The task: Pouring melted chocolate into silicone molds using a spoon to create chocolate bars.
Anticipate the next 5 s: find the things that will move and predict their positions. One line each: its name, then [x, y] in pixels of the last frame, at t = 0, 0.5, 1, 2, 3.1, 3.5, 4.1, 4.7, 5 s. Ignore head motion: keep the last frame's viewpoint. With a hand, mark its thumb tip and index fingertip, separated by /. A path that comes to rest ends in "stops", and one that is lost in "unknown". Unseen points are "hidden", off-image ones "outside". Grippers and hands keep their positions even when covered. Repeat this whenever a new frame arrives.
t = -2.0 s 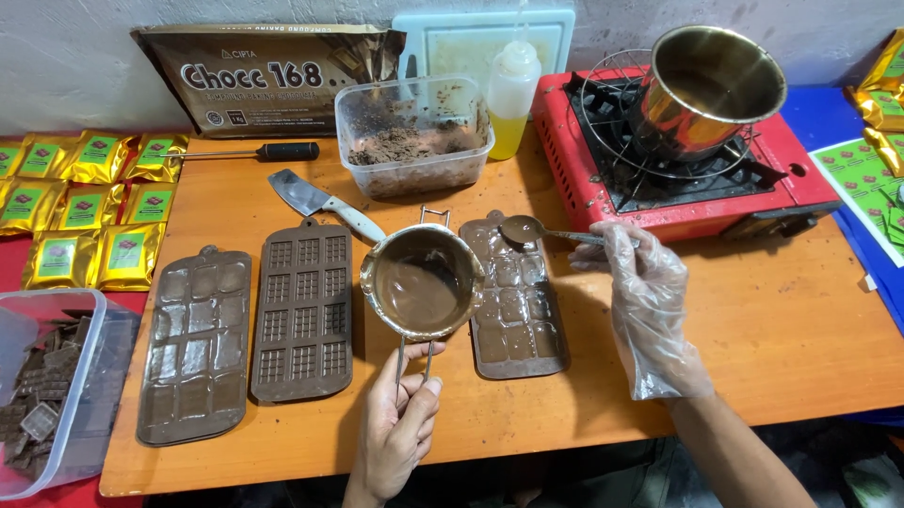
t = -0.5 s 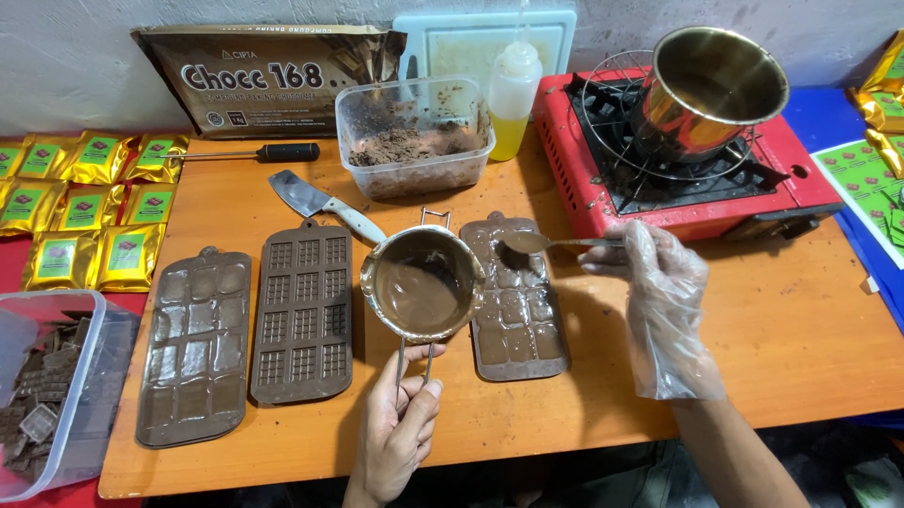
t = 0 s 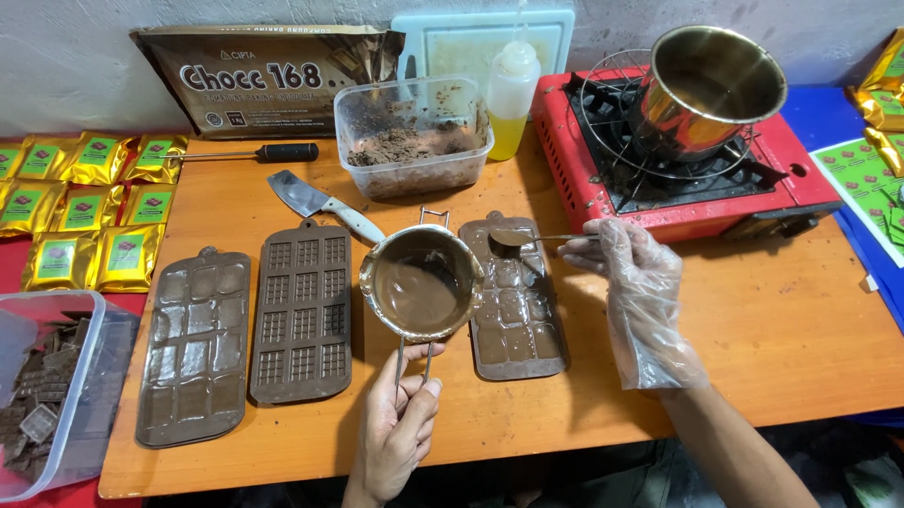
metal spoon: [542, 237] [539, 237] [542, 252] [569, 250] [569, 248] [562, 238] [575, 228] [559, 234] [514, 259]
right hand: [603, 224]/[589, 227] [596, 225]/[584, 225] [604, 230]/[591, 237] [641, 223]/[628, 235] [637, 229]/[614, 240] [623, 229]/[603, 227] [636, 226]/[614, 225] [641, 231]/[620, 229] [603, 264]/[581, 254]

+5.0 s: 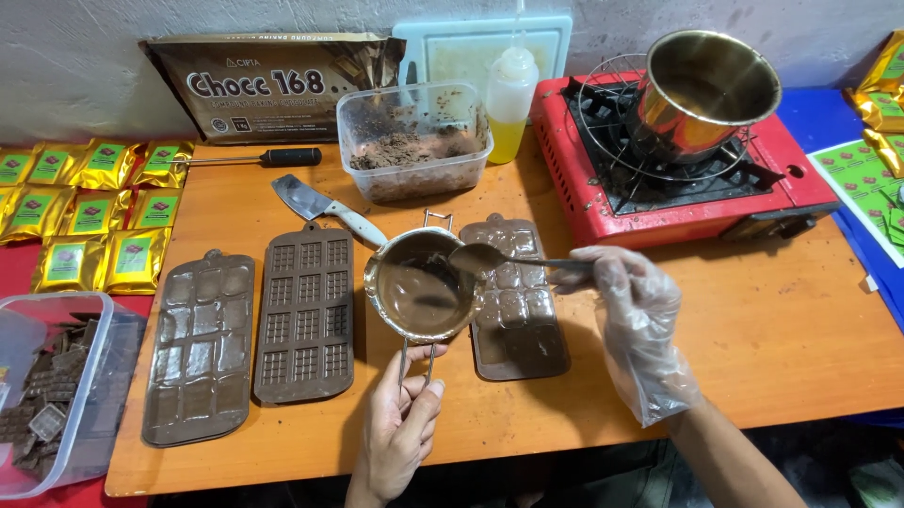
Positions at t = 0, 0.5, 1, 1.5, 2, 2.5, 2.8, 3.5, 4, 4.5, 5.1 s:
metal spoon: [513, 260] [482, 293] [469, 305] [469, 307] [494, 284] [574, 235] [569, 241] [567, 244] stops
right hand: [600, 263]/[579, 254] [553, 283]/[537, 284] [534, 287]/[515, 285] [536, 273]/[518, 281] [565, 248]/[549, 260] [646, 224]/[625, 231] [629, 236]/[609, 235] [621, 241]/[604, 242] stops

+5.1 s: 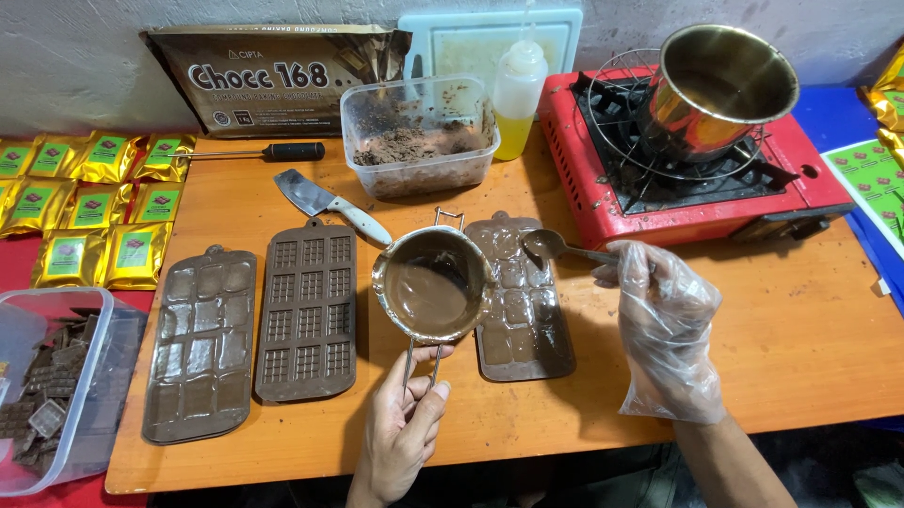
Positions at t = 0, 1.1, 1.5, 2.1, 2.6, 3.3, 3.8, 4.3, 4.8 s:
metal spoon: [573, 250] [574, 244] [570, 241] [568, 239] [581, 236] stops

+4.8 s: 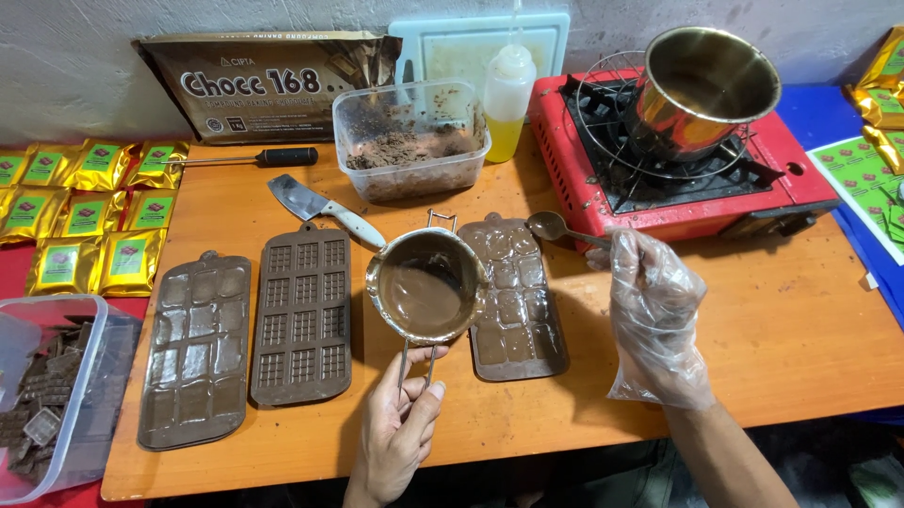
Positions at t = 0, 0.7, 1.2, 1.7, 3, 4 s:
metal spoon: [575, 233] [579, 232] [548, 252] [544, 256] [575, 254] [593, 246]
right hand: [624, 235]/[611, 233] [650, 228]/[624, 230] [613, 241]/[592, 243] [604, 249]/[584, 246] [639, 239]/[618, 245] [676, 231]/[650, 236]

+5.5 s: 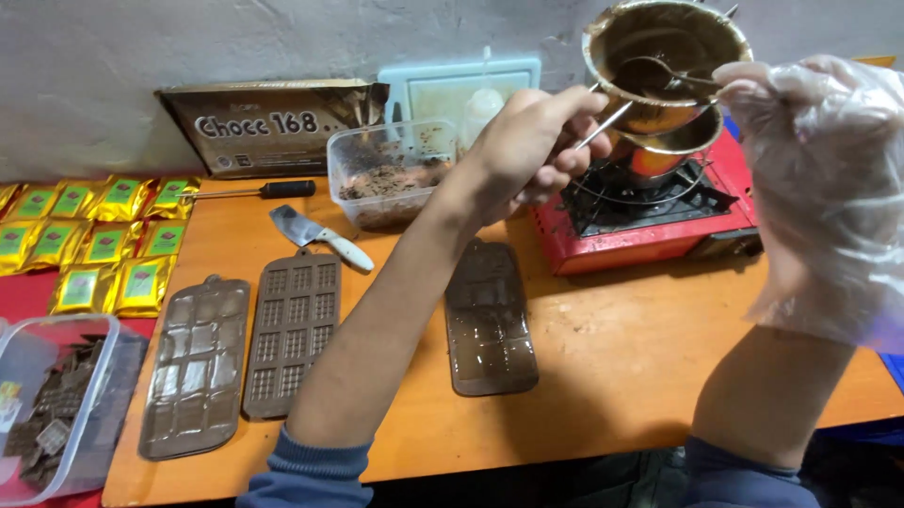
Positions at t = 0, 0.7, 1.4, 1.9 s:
small steel melting pot with wire handle: [665, 56] [659, 86] [646, 94] [647, 95]
metal spoon: [681, 78] [670, 102] [679, 120] [677, 128]
left hand: [600, 99]/[603, 152] [630, 81]/[620, 140] [626, 107]/[618, 153] [612, 127]/[614, 162]
right hand: [728, 60]/[728, 70] [702, 98]/[690, 108] [699, 121]/[689, 115] [668, 145]/[682, 124]

